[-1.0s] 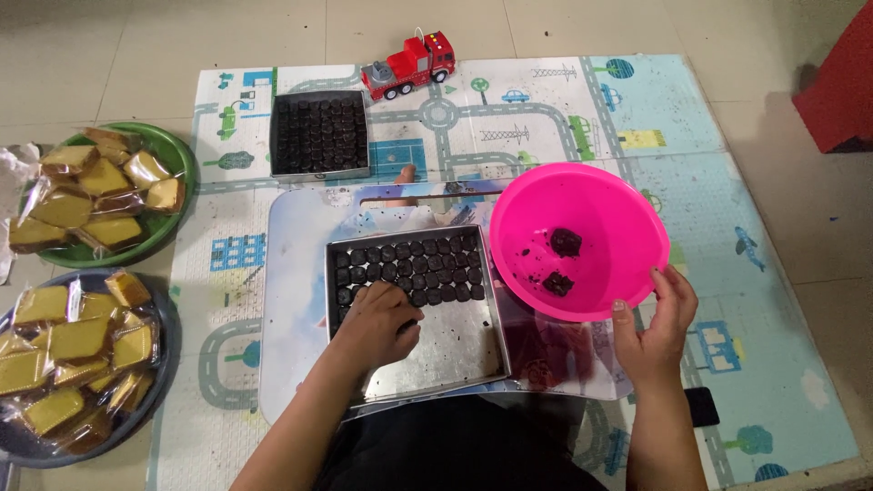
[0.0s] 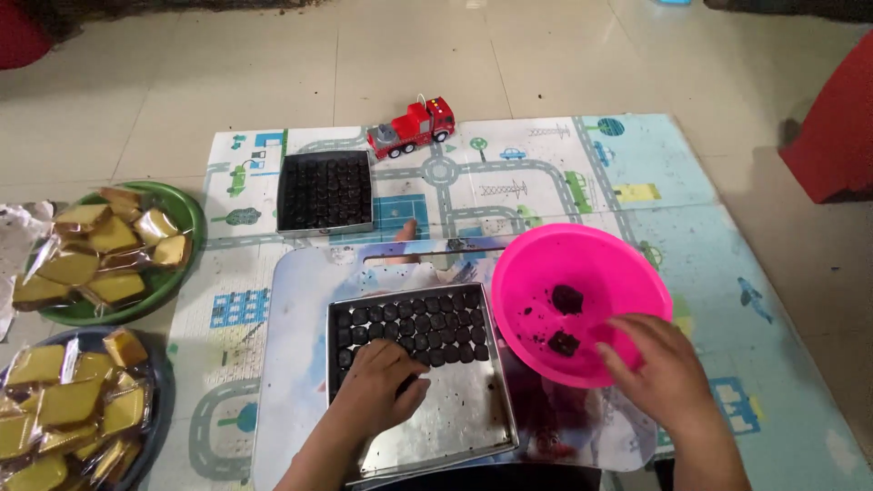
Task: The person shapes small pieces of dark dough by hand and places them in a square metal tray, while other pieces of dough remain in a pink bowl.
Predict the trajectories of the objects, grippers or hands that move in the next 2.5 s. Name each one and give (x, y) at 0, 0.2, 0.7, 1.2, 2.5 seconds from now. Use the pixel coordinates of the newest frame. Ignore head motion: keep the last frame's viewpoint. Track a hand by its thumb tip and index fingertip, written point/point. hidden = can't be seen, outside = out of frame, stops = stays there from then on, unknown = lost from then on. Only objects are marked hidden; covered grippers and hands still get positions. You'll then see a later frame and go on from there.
right hand: (603, 351)/(612, 320) (585, 368)/(577, 338) (584, 353)/(566, 353) (574, 351)/(572, 342) (571, 351)/(561, 345)

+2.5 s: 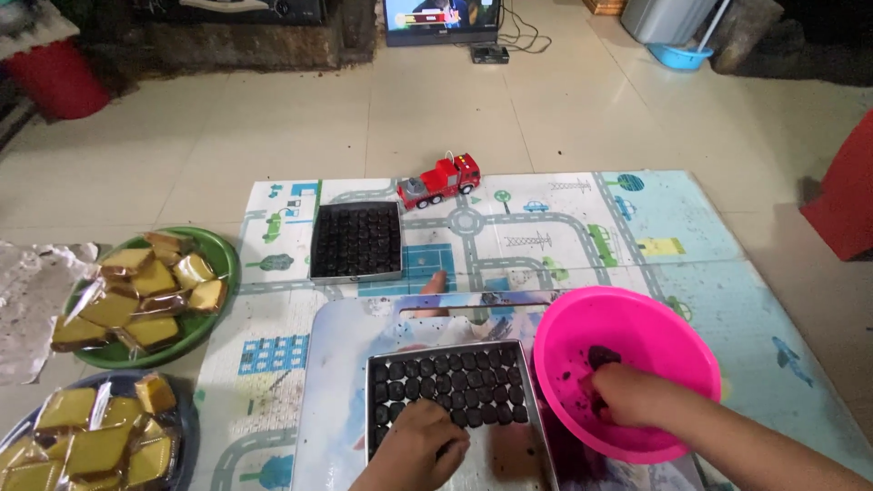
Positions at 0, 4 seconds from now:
left hand: (460, 447)/(462, 448) (430, 363)/(431, 371)
right hand: (609, 416)/(598, 409) (440, 385)/(437, 358)

